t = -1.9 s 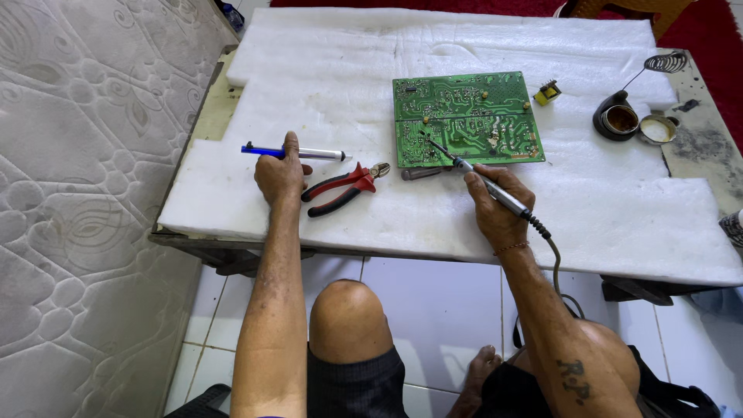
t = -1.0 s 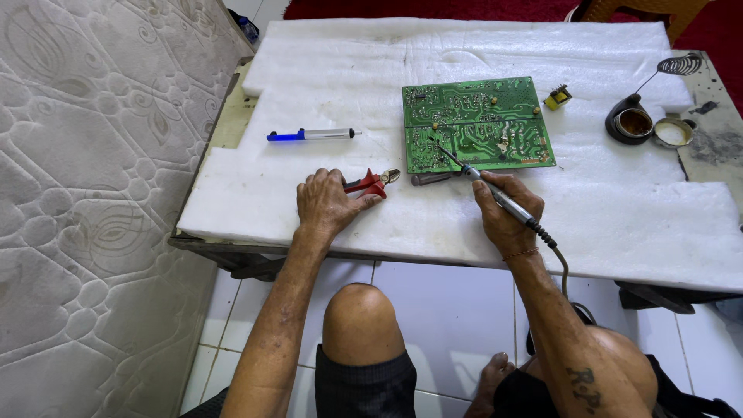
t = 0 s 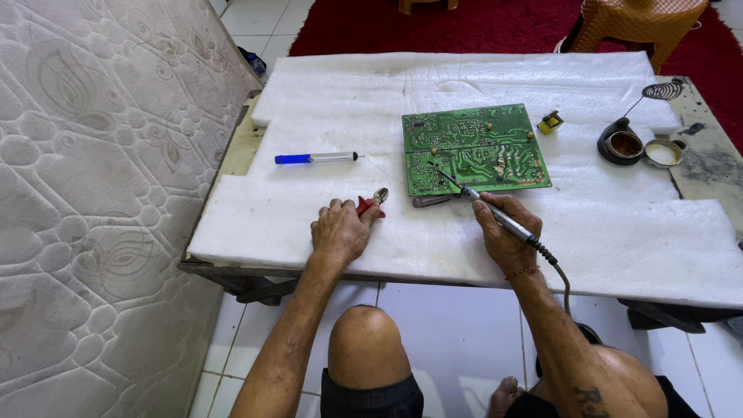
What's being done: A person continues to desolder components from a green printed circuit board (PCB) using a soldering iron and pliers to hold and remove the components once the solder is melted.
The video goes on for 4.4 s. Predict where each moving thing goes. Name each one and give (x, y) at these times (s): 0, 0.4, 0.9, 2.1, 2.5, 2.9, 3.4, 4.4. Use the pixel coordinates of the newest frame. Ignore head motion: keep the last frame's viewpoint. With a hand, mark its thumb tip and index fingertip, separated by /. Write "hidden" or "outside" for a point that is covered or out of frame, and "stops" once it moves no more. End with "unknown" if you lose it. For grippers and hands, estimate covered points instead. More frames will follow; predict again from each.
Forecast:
red and black cutting pliers: (366, 209) (369, 206) (398, 200) (423, 194) stops
left hand: (378, 204)/(354, 214) (381, 222)/(360, 206) (417, 203)/(398, 207) (433, 191)/(422, 203) (434, 190)/(420, 199) (432, 189)/(421, 199) (431, 183)/(420, 190) (438, 201)/(428, 202)

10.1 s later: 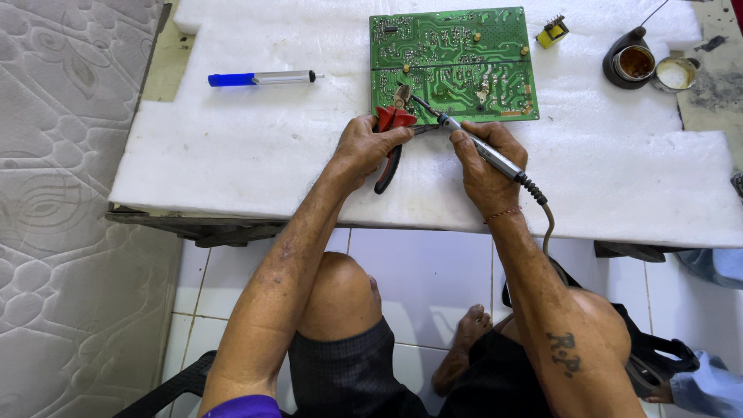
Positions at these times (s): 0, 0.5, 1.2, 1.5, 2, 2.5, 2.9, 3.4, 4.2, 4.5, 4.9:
silver soldering iron: (471, 138) (473, 135) (481, 131) (480, 130) (480, 130) (480, 131) (470, 140) (471, 139) (469, 139) (476, 136) (457, 147)
right hand: (455, 132)/(462, 127) (464, 126)/(469, 122) (470, 122)/(471, 121) (468, 121)/(470, 121) (470, 121)/(470, 120) (469, 122)/(470, 121) (454, 133)/(463, 127) (457, 128)/(465, 126) (453, 131)/(460, 127) (462, 127)/(467, 123) (438, 140)/(448, 134)

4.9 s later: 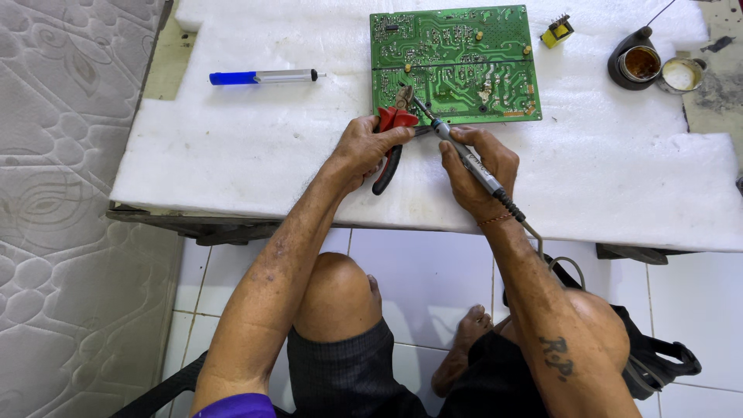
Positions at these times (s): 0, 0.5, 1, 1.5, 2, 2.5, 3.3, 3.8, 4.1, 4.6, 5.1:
silver soldering iron: (460, 149) (475, 139) (474, 140) (477, 137) (470, 142) (472, 141) (471, 140) (475, 137) (475, 139) (464, 147) (469, 144)
right hand: (442, 141)/(451, 135) (464, 130)/(471, 127) (463, 132)/(470, 126) (463, 131)/(470, 127) (453, 134)/(462, 128) (456, 133)/(465, 129) (457, 132)/(465, 128) (462, 129)/(469, 125) (464, 131)/(469, 126) (447, 137)/(454, 132) (451, 136)/(458, 131)

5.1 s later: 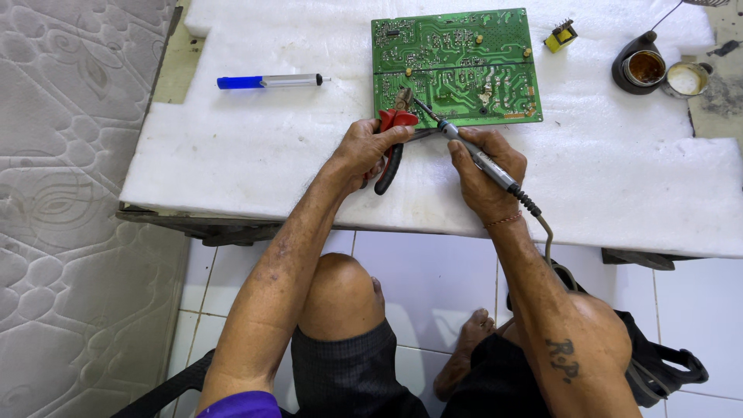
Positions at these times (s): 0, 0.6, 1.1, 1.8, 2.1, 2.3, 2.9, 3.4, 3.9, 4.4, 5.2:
silver soldering iron: (469, 147) (459, 153) (475, 141) (457, 156) (461, 151) (469, 146) (469, 144) (480, 138) (451, 157) (456, 155) (457, 154)
right hand: (451, 140)/(458, 135) (443, 143)/(452, 138) (461, 131)/(467, 128) (440, 146)/(447, 141) (443, 142)/(453, 137) (453, 138)/(460, 133) (451, 136)/(459, 130) (467, 126)/(471, 124) (434, 148)/(443, 143) (441, 146)/(449, 141) (439, 143)/(450, 139)

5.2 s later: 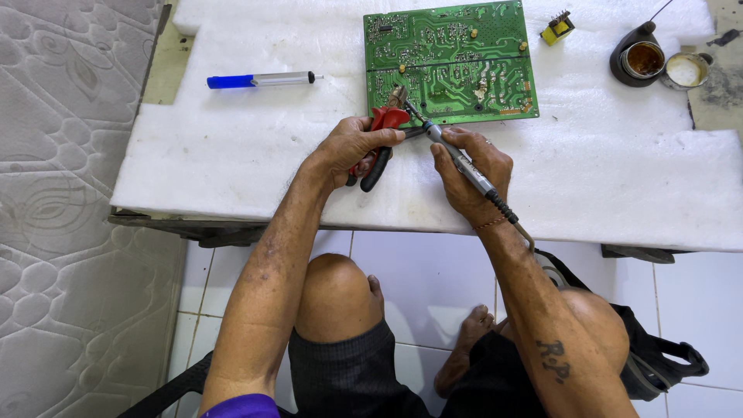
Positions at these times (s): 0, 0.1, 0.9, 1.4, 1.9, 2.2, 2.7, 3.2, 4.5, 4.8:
red and black cutting pliers: (383, 125) (384, 125) (385, 126) (327, 153) (316, 141) (310, 143) (303, 149) stops
blue and silver desoldering pump: (261, 79) (261, 79) (261, 79) (261, 79) (261, 79) (261, 79) (263, 81) (258, 80) (312, 84) (314, 103)
left hand: (402, 137)/(390, 135) (402, 137)/(391, 136) (403, 136)/(390, 139) (351, 155)/(330, 166) (326, 142)/(307, 141) (318, 137)/(300, 139) (277, 98)/(270, 64) (261, 91)/(257, 70) (279, 41)/(338, 85) (281, 57)/(338, 104)

